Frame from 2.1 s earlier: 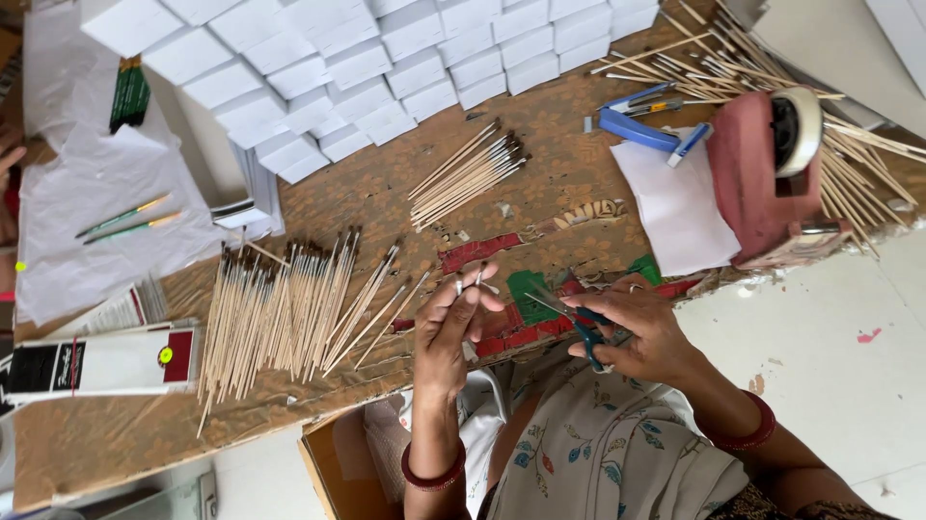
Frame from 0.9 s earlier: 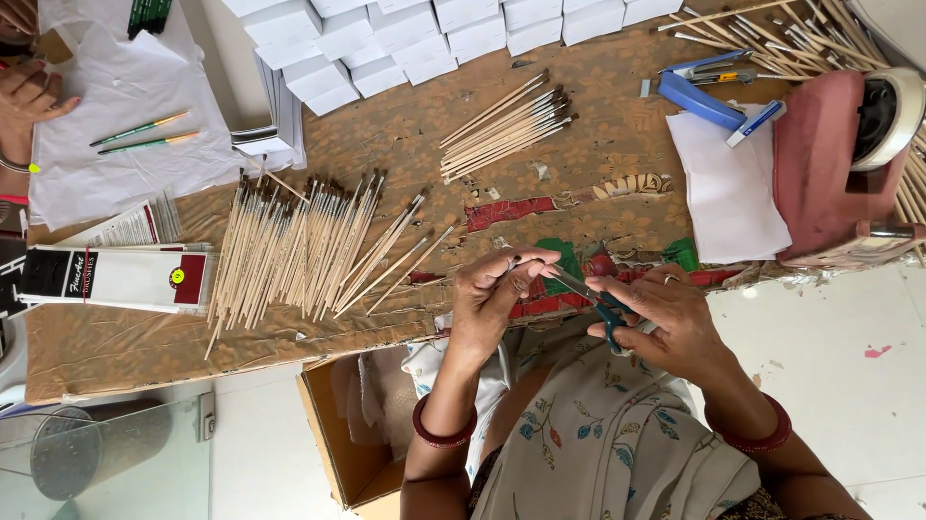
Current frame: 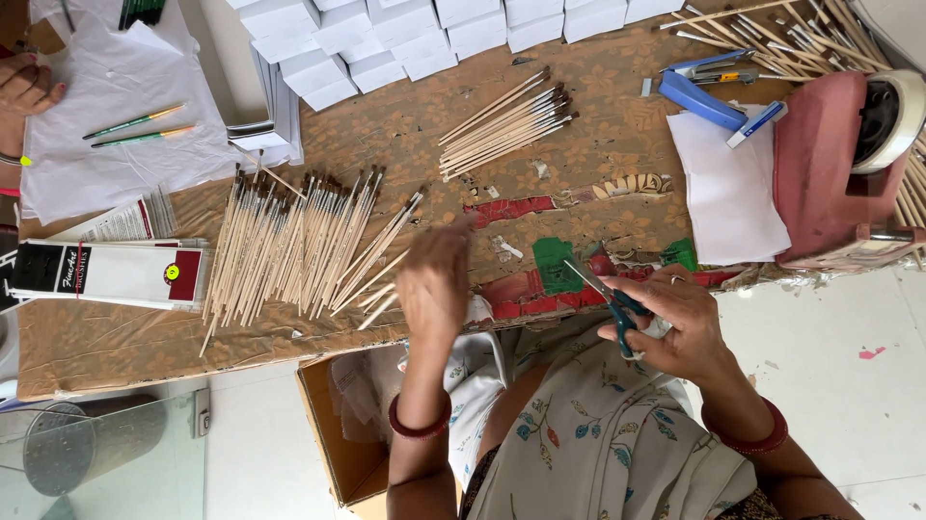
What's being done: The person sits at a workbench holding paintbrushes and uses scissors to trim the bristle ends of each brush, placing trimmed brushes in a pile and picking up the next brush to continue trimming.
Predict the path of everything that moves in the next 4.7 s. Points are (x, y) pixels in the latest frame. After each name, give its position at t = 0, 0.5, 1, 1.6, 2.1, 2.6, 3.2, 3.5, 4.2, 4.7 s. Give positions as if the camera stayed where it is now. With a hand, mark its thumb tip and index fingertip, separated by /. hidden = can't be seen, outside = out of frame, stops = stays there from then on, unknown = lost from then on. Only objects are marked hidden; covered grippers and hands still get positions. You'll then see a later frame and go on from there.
teal-handled scissors: (611, 300) (615, 302) (602, 306) (601, 305) (607, 302) (621, 301) (611, 257) (621, 252) (626, 255) (616, 257)
wooden paintbrush: (405, 282) (384, 270) (384, 270) (384, 270) (384, 270) hidden hidden hidden hidden hidden
wooden paintbrush: (420, 274) (499, 272) (504, 284) (501, 295) (475, 290) hidden hidden hidden hidden hidden
pair of wooden paintbrushes: hidden hidden hidden hidden hidden hidden (525, 134) (525, 135) (512, 151) (508, 150)
left hand: (451, 232)/(462, 231) (520, 264)/(535, 239) (526, 267)/(548, 255) (552, 284)/(567, 270) (527, 280)/(546, 266) (514, 168)/(522, 145) (527, 150)/(529, 138) (530, 143)/(539, 119) (506, 132)/(517, 103) (512, 140)/(520, 116)
right hand: (610, 328)/(609, 277) (609, 333)/(614, 278) (610, 333)/(600, 278) (613, 335)/(598, 280) (607, 332)/(602, 282) (610, 329)/(619, 275) (600, 292)/(609, 246) (602, 288)/(610, 243) (621, 290)/(621, 248) (611, 291)/(612, 250)

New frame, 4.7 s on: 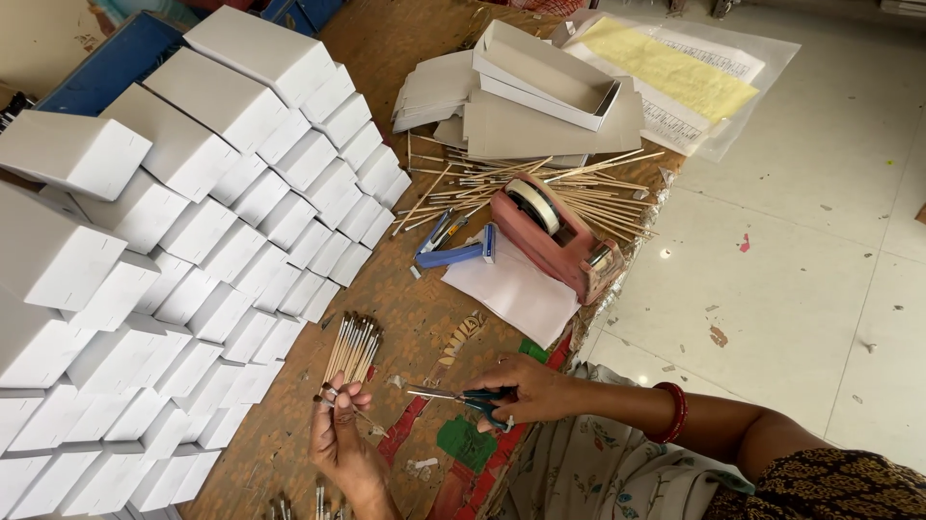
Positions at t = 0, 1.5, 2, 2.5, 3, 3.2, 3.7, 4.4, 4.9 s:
teal-handled scissors: (472, 399) (467, 398) (469, 398) (470, 397) (482, 394) (481, 390) (508, 381) (504, 449) (508, 442)
pair of wooden paintbrushes: (344, 406) (328, 439) (335, 452) (340, 463) (371, 410) (371, 403) (413, 493) (423, 513) (431, 515)
left hand: (339, 399)/(334, 379) (314, 432)/(323, 416) unknown
right hand: (491, 422)/(465, 397) (499, 414)/(464, 394) (487, 396)/(467, 396) (499, 403)/(466, 390) (500, 419)/(472, 399) (500, 421)/(474, 399) (521, 415)/(489, 383) (534, 456)/(483, 437) (534, 449)/(489, 429)

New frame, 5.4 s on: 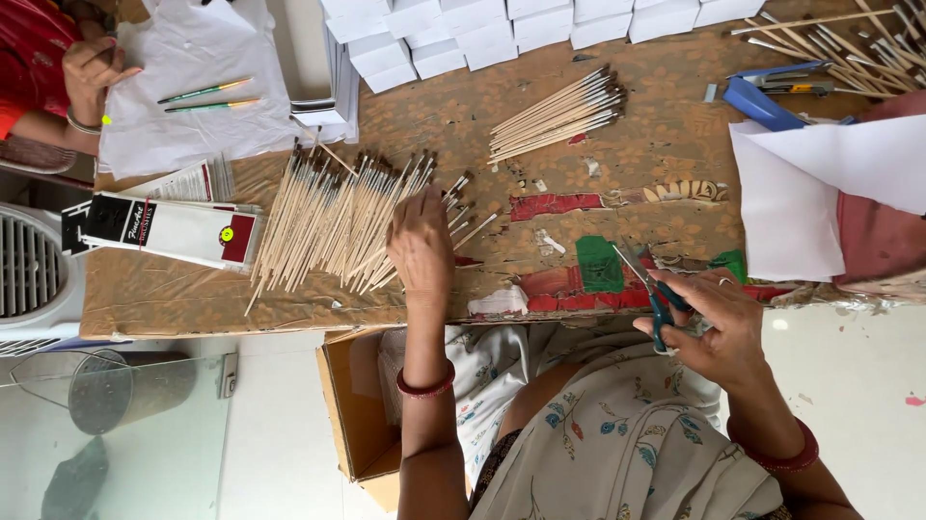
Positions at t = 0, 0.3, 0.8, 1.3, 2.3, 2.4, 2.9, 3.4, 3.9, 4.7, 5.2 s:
teal-handled scissors: (653, 292) (640, 292) (632, 303) (626, 299) (667, 242) (674, 239) (680, 244) (671, 231) (667, 233) (670, 237) (650, 291)
pair of wooden paintbrushes: (427, 231) (480, 245) (526, 267) (526, 278) hidden hidden hidden hidden hidden hidden hidden
pair of wooden paintbrushes: hidden hidden hidden hidden hidden hidden (567, 136) (553, 143) (542, 159) (541, 242) (542, 253)
left hand: (434, 197)/(433, 182) (514, 234)/(512, 202) (551, 256)/(568, 239) (564, 262)/(581, 252) (530, 186)/(529, 165) (563, 172)/(570, 153) (572, 142)/(576, 122) (546, 126)/(556, 107) (532, 142)/(542, 118) (556, 243)/(551, 236) (554, 255)/(572, 240)
right hand: (645, 325)/(656, 273) (637, 328)/(643, 270) (636, 331)/(633, 275) (633, 329)/(629, 275) (659, 276)/(667, 228) (656, 270)/(667, 226) (661, 272)/(670, 228) (664, 262)/(674, 220) (658, 266)/(669, 224) (662, 273)/(668, 229) (641, 331)/(648, 271)

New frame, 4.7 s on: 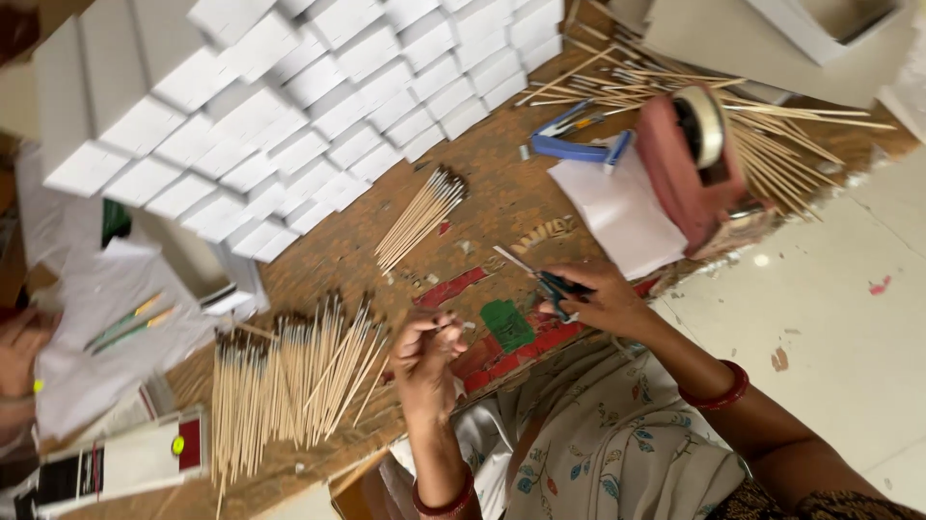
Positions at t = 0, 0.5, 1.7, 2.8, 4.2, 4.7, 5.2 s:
teal-handled scissors: (543, 280) (543, 333) (533, 346) (539, 331) (534, 344) (545, 277) (542, 279)
pair of wooden paintbrushes: (438, 332) (443, 341) (444, 367) (441, 340) (435, 370) (368, 370) hidden
left hand: (451, 328)/(445, 324) (452, 339)/(462, 320) (475, 345)/(478, 331) (449, 336)/(457, 314) (466, 347)/(467, 330) (391, 331)/(349, 308) (409, 273)/(386, 237)
right hand: (551, 311)/(538, 275) (554, 368)/(532, 318) (556, 366)/(522, 327) (551, 365)/(532, 310) (555, 364)/(524, 324) (555, 304)/(538, 266) (559, 305)/(541, 265)

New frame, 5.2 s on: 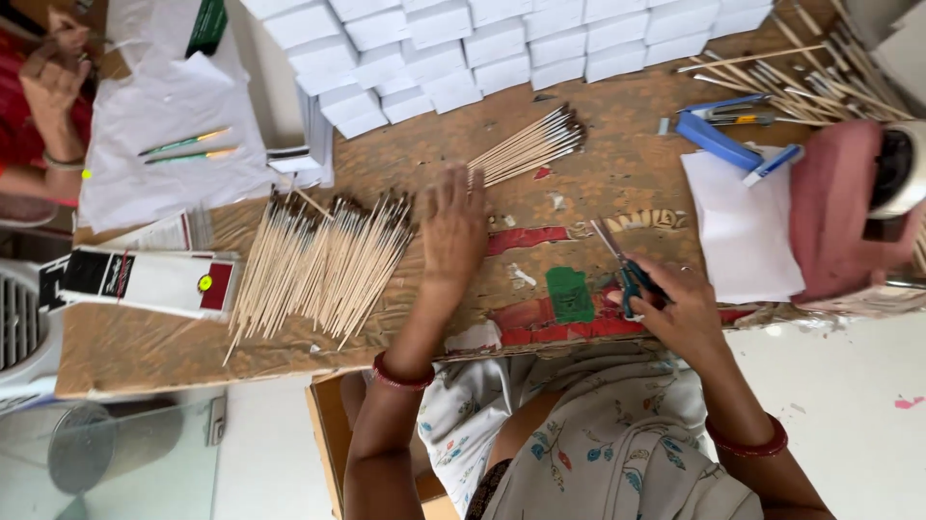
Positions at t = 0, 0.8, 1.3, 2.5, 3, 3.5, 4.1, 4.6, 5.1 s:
teal-handled scissors: (627, 267) (626, 265) (620, 271) (617, 319) (604, 324) (597, 328) (618, 326) (615, 320) (602, 333)
wooden paintbrush: hidden (527, 177) (500, 203) (497, 278) (498, 296) (495, 315) (460, 326) (393, 302) (393, 302)
wooden paintbrush: hidden (529, 171) (509, 202) (514, 273) (509, 290) (501, 308) (475, 313) (462, 289) (496, 311)
left hand: (483, 211)/(475, 166) (551, 176)/(552, 160) (497, 185)/(504, 164) (514, 281)/(525, 263) (526, 290)/(542, 278) (530, 297)/(544, 285) (513, 293)/(522, 276) (485, 277)/(475, 236) (514, 300)/(534, 290)
right hand: (633, 300)/(633, 253) (632, 293)/(626, 253) (613, 302)/(623, 260) (619, 355)/(612, 297) (611, 357)/(598, 300) (606, 357)/(593, 302) (614, 360)/(613, 305) (614, 350)/(611, 298) (606, 364)/(597, 306)

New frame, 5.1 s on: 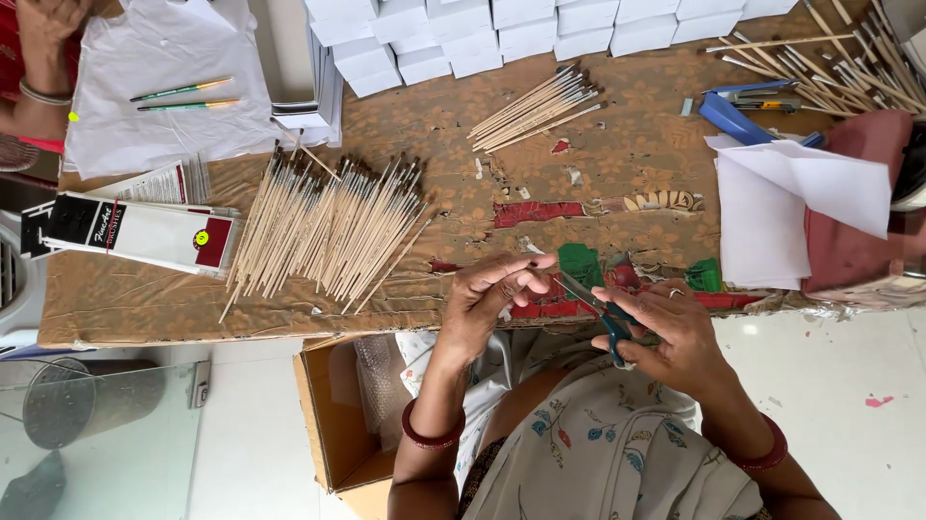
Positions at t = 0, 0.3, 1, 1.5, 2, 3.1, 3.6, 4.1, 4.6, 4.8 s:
teal-handled scissors: (605, 313) (601, 312) (599, 314) (625, 312) (630, 329) (691, 232) (687, 229) (682, 225) (691, 222) (695, 226)
small bunch of wooden paintbrushes: (532, 110) (532, 110) (532, 110) (532, 110) (532, 110) (532, 110) (542, 105) (571, 169) (633, 147) (633, 147)
wooden paintbrush: (501, 283) (494, 291) (496, 301) (453, 288) (389, 273) hidden hidden hidden hidden hidden
wooden paintbrush: hidden hidden hidden hidden hidden hidden hidden hidden (553, 212) (560, 151)
left hand: (519, 273)/(541, 264) (528, 277)/(544, 265) (545, 291)/(557, 278) (514, 270)/(521, 252) (411, 248)/(370, 206) (401, 259)/(404, 257) (574, 114)/(533, 65) (601, 198)/(599, 148) (586, 180)/(592, 169) (558, 165)/(559, 148)
right hand: (605, 345)/(603, 286) (607, 341)/(599, 286) (606, 336)/(596, 288) (613, 339)/(623, 286) (631, 359)/(617, 303) (695, 256)/(665, 236) (684, 255)/(660, 234) (682, 253)/(656, 232) (692, 250)/(665, 227) (693, 252)/(668, 229)

